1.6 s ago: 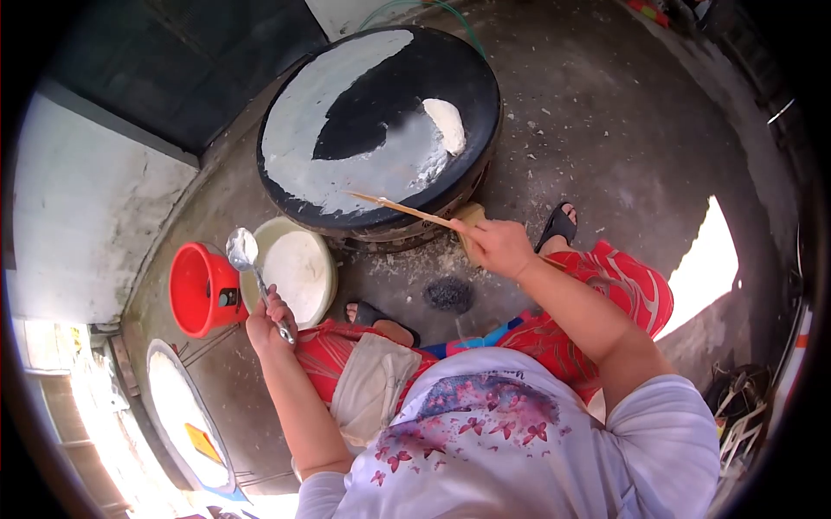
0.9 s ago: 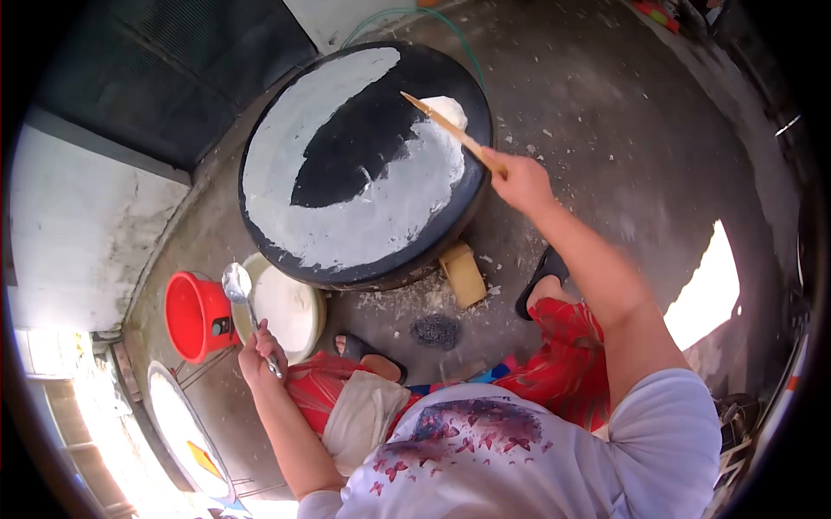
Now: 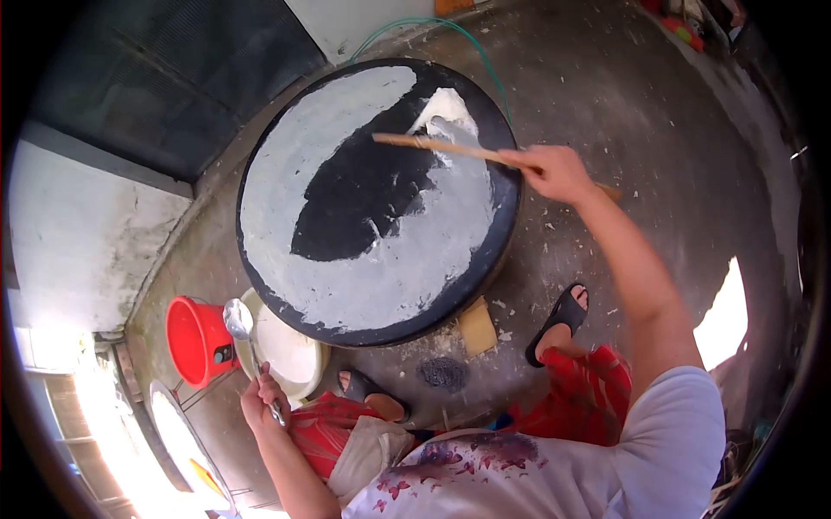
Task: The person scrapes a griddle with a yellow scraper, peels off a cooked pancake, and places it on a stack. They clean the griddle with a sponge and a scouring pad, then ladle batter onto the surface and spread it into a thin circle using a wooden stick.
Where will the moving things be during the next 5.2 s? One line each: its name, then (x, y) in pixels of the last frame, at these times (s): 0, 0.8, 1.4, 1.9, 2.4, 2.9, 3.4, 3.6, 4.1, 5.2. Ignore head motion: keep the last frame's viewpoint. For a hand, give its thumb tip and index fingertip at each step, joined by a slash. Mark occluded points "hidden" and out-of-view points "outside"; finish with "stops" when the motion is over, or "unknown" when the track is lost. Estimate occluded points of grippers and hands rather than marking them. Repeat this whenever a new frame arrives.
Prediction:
wooden spreading stick: (465, 151) (456, 75) (458, 126) (419, 156) (431, 168) (363, 200) (364, 220) (347, 238) (301, 296) (379, 253)
metal ladle: (252, 353) (252, 343) (247, 358) (245, 367) (244, 371) (243, 375) stops
right hand: (533, 164)/(509, 146) (498, 118)/(483, 96) (478, 148)/(469, 139) (467, 192)/(461, 179) (460, 207)/(456, 192) (400, 212)/(395, 199) (411, 242)/(402, 235) (386, 243)/(376, 234) (371, 331)/(348, 311) (425, 307)/(416, 281)

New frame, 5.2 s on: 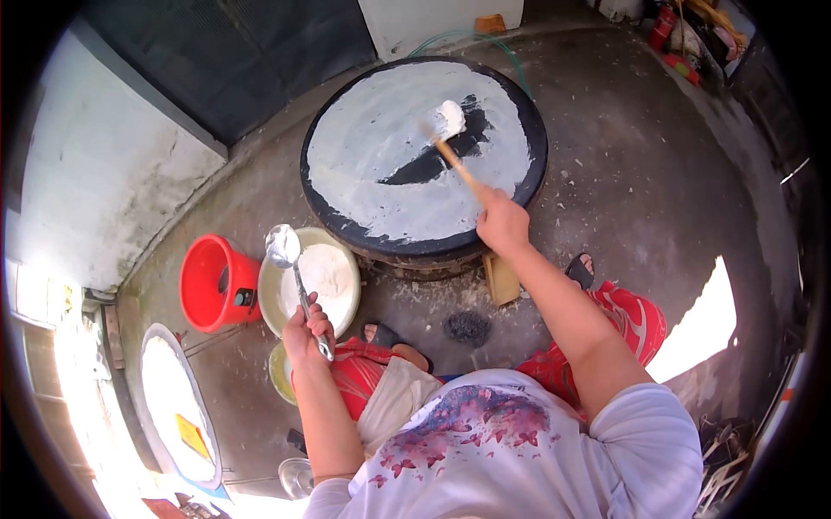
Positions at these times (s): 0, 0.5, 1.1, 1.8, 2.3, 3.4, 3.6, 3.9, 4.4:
wooden spreading stick: (458, 165) (491, 144) (516, 129) (521, 157) (485, 187) (467, 212) (435, 219) (427, 227) (408, 236)
metal ladle: (299, 283) (299, 280) (300, 281) (309, 273) (305, 271) (259, 267) (313, 249) (360, 216) (363, 230)
left hand: (298, 306)/(312, 294) (300, 303)/(315, 292) (302, 299)/(319, 289) (312, 295)/(327, 286) (306, 298)/(322, 289) (278, 345)/(262, 326) (320, 322)/(319, 302) (367, 272)/(372, 258) (364, 260)/(378, 261)
right hand: (489, 210)/(483, 190) (515, 191)/(514, 170) (542, 151)/(533, 140) (544, 182)/(538, 172) (509, 209)/(502, 198) (489, 244)/(486, 232) (463, 249)/(458, 235) (450, 257)/(446, 243) (426, 259)/(420, 245)

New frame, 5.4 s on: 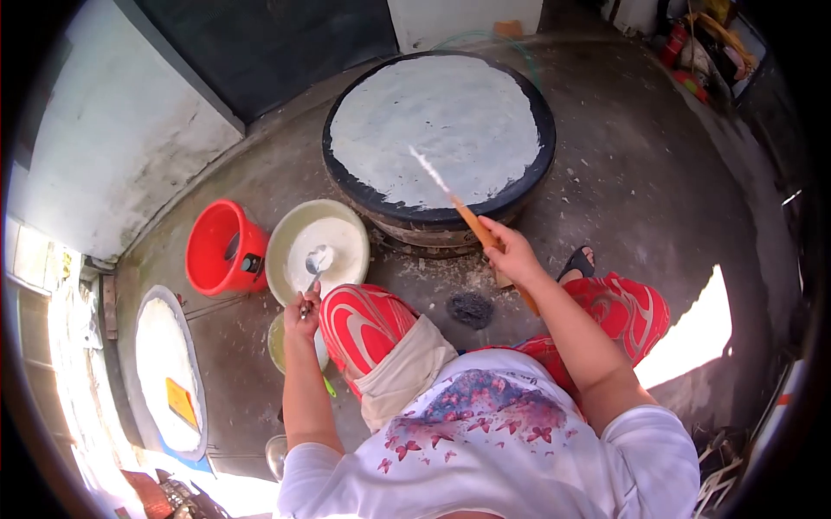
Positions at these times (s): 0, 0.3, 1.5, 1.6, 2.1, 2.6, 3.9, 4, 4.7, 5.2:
wooden spreading stick: (470, 218) (533, 212) (431, 134) (427, 137) (427, 149) (415, 155) (342, 240) (345, 239) (345, 254) (345, 262)
metal ladle: (314, 279) (325, 277) (330, 294) stops
green plastic brush: (327, 384) (323, 380) (311, 364) (312, 364) (315, 366) (310, 363) hidden hidden hidden (326, 371)
left hand: (299, 291)/(313, 286) (308, 310)/(326, 304) (339, 367)/(341, 366) (341, 366)/(343, 364) (342, 363)/(344, 362) (333, 361)/(333, 359) (227, 269)/(233, 268) (229, 267)/(231, 267) (215, 277)/(224, 278) (192, 317)/(187, 326)
right hand: (484, 248)/(478, 222) (537, 241)/(542, 212) (456, 161)/(450, 152) (458, 164)/(454, 156) (457, 169)/(448, 165) (449, 184)/(443, 174) (386, 254)/(382, 245) (388, 255)/(386, 246) (392, 266)/(388, 258) (385, 272)/(381, 263)

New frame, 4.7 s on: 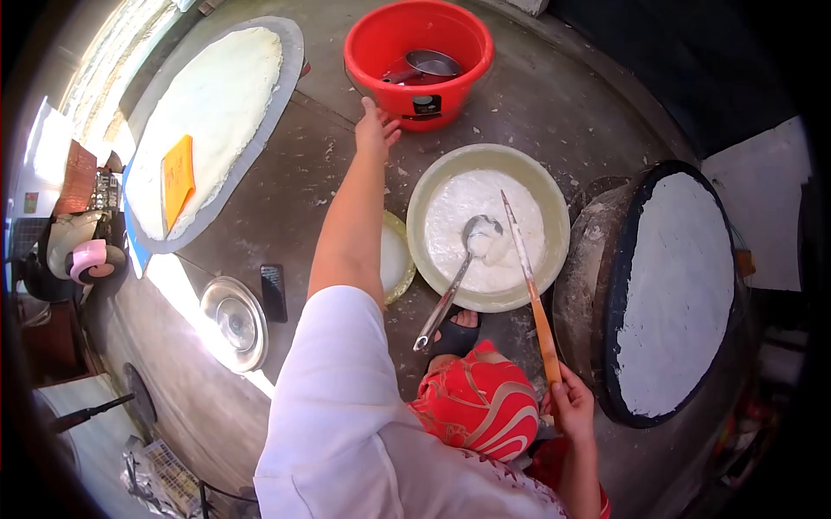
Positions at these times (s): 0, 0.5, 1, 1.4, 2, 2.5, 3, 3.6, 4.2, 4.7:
wooden spreading stick: (535, 298) (525, 302) (519, 307) (505, 294) (436, 289) (420, 282) (434, 267) (439, 281) (534, 265) (522, 260)
round tray with pancake stack: (210, 127) (210, 129) (236, 136) stops
green plastic brush: hidden (357, 295) (357, 295) (357, 295) (360, 273) (355, 268) (357, 273) (368, 277) stops
left hand: (376, 99)/(381, 107) (296, 100)/(278, 99) (335, 118)/(321, 110) (364, 221)/(352, 200) (350, 309)/(352, 310) (350, 305)/(352, 306) (350, 310)/(348, 308) (355, 328)/(354, 321) (341, 310)/(323, 280) (221, 211)/(195, 215)
right hand: (555, 384)/(556, 362) (545, 378)/(547, 357) (541, 386)/(544, 362) (534, 380)/(537, 353) (464, 312)/(460, 300) (448, 304)/(439, 287) (475, 300)/(457, 285) (483, 307)/(456, 292) (526, 312)/(542, 290) (524, 372)/(526, 357)

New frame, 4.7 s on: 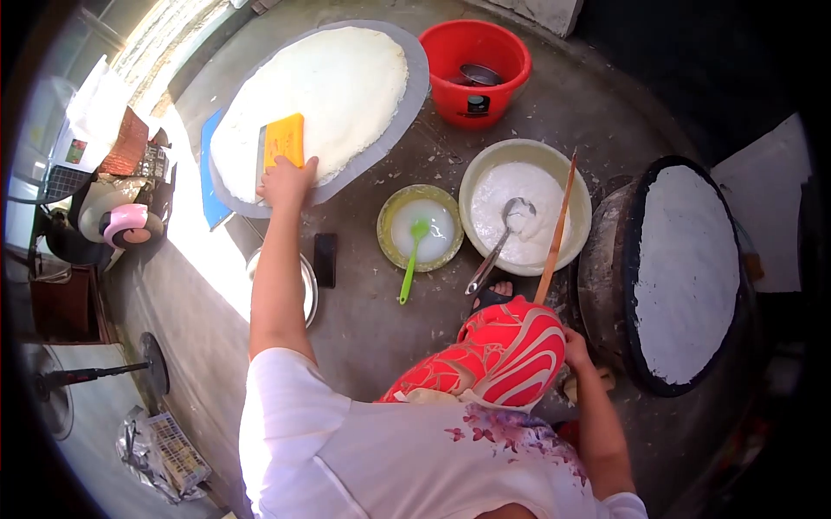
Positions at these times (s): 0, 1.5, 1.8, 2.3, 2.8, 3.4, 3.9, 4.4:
yellow scraper: (282, 143) (716, 378) (741, 342) (748, 245) (666, 148) (621, 350) (695, 401) (627, 385)
left hand: (311, 162)/(281, 165) (582, 340)/(594, 307) (634, 330)/(641, 297) (627, 292)/(627, 263) (615, 296)/(612, 267) (574, 329)/(583, 302) (564, 334)/(583, 313) (569, 334)/(582, 317)
right hand: (552, 336)/(554, 325) (715, 383)/(726, 389) (742, 343)/(751, 349) (750, 256)/(761, 249) (685, 150)/(679, 130) (644, 364)/(651, 352) (693, 405)/(697, 411) (616, 413)/(635, 404)

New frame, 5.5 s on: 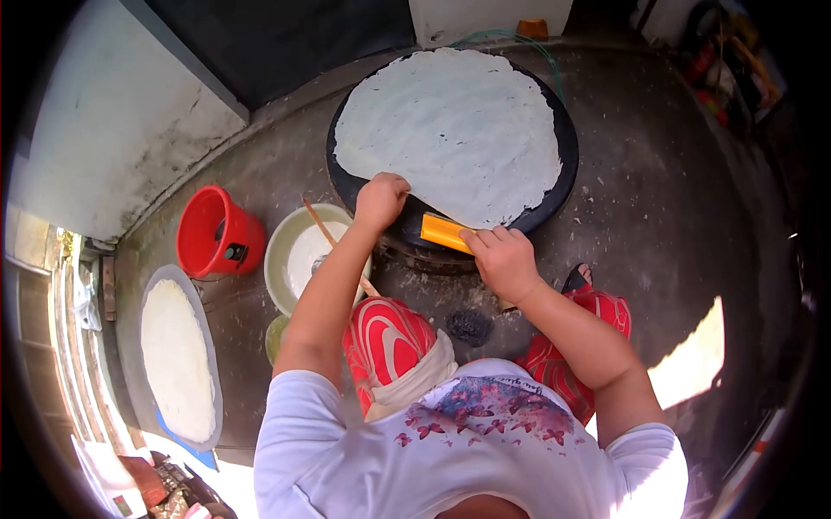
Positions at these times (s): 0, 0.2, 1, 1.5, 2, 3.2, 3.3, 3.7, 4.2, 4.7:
yellow scraper: (445, 234) (440, 233) (438, 281) (443, 299) (450, 303) (462, 326) (459, 325) (462, 322) (457, 322) (455, 321)
large thin pancake: (448, 135) (449, 126) (444, 159) (415, 164) (301, 83) (459, 163) stops
left hand: (405, 193)/(407, 189) (409, 152)/(410, 148) (384, 249)/(399, 227) (320, 170)/(318, 166) outside (488, 230)/(471, 188) (502, 216)/(474, 179) (388, 175)/(362, 176) (371, 171)/(374, 176) (349, 179)/(346, 162)
right hand: (481, 254)/(470, 233) (474, 252)/(463, 232) (475, 295)/(462, 276) (476, 310)/(474, 304) (484, 312)/(479, 305) (486, 329)/(483, 327) stops

